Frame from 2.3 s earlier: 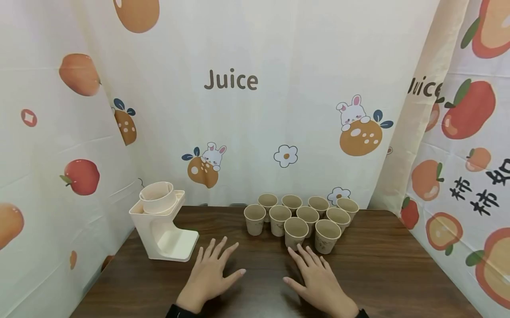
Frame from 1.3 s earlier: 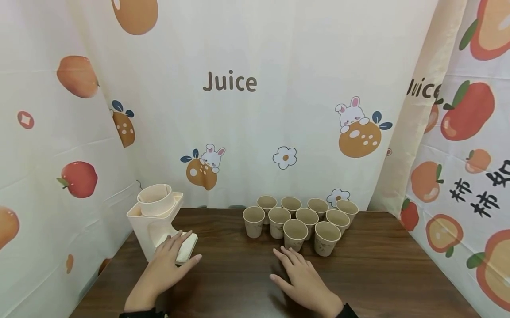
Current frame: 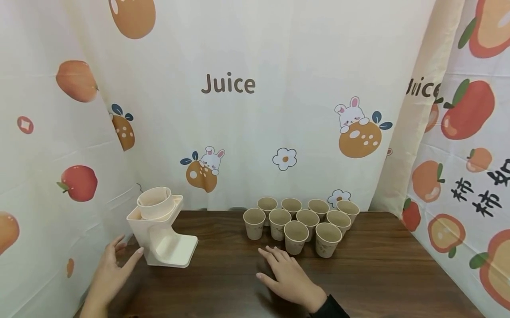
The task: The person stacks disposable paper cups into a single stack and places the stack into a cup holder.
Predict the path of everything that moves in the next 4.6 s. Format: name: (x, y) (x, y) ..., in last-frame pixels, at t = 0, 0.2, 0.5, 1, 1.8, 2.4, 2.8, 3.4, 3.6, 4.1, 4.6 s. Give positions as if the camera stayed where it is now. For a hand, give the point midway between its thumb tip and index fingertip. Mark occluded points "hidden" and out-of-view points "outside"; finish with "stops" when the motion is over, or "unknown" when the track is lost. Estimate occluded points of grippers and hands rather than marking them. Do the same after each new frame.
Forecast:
cream plastic cup holder: (160, 228) (160, 228) (160, 228) (160, 228) (164, 229) (172, 231) (180, 233) (187, 235) stops
left hand: (128, 243) (134, 239) (139, 235) (145, 236) (150, 238) (158, 241) (165, 244) (174, 247) (176, 248) (177, 251) (174, 275)
right hand: (258, 264) (254, 266) (250, 267) (243, 269) (248, 267) (258, 269) (269, 271) (283, 269) (286, 268) (291, 264) (298, 257)

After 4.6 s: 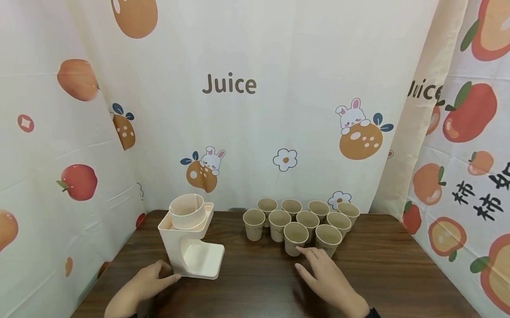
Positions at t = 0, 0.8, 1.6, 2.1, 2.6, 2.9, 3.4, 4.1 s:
brown paper cup: (296, 238) (296, 238) (294, 239) (294, 239) (295, 241) (294, 245) (290, 251) (287, 258)
left hand: (173, 276) (204, 276) (225, 266) (229, 267) (234, 269) (237, 270) (242, 267) (259, 264)
right hand: (298, 259) (302, 246) (293, 233) (288, 232) (290, 234) (289, 237) (285, 244) (280, 252)

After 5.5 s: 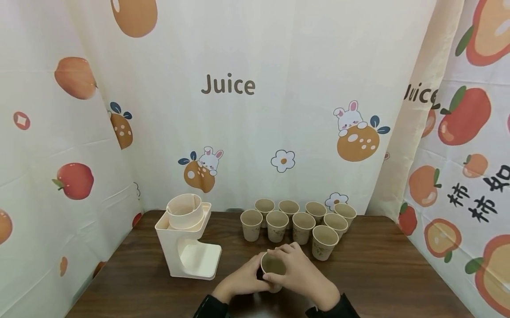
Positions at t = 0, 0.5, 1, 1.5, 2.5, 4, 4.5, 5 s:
brown paper cup: (324, 243) (324, 243) (324, 243) (324, 243) (322, 243) (316, 253) stops
right hand: (266, 265) (264, 266) (269, 261) (292, 244) (318, 233) (307, 243) stops

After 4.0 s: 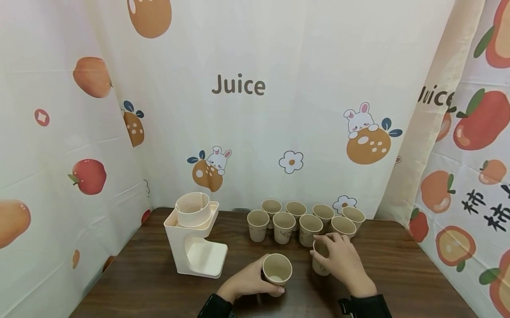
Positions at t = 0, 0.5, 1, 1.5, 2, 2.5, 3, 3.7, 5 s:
brown paper cup: (323, 256) (320, 258) (320, 255) (316, 251) (311, 249) (305, 250) (291, 256) (281, 259) (275, 267)
right hand: (314, 245) (312, 248) (311, 246) (307, 240) (305, 238) (298, 242) (283, 250) (271, 258) (263, 268)

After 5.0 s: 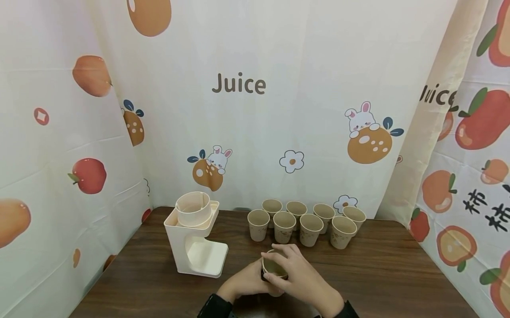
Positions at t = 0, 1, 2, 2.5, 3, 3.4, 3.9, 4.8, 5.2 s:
right hand: (263, 268) (263, 270) (280, 256) (294, 246) (316, 235) (330, 228) (340, 225) (336, 223) (336, 224)

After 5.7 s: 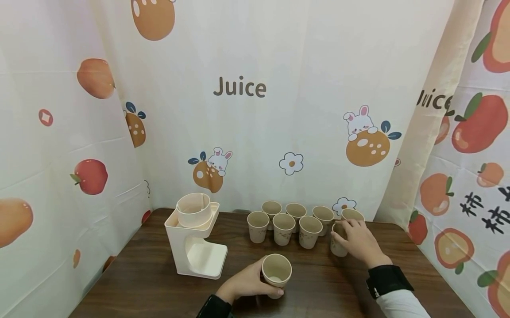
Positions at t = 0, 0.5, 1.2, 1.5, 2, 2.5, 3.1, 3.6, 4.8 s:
brown paper cup: (340, 239) (339, 244) (333, 254) (328, 257) (323, 263) (313, 258) (303, 254) (286, 257) (277, 266)
right hand: (336, 230) (333, 237) (326, 248) (320, 252) (313, 256) (304, 248) (295, 246) (278, 251) (267, 266)

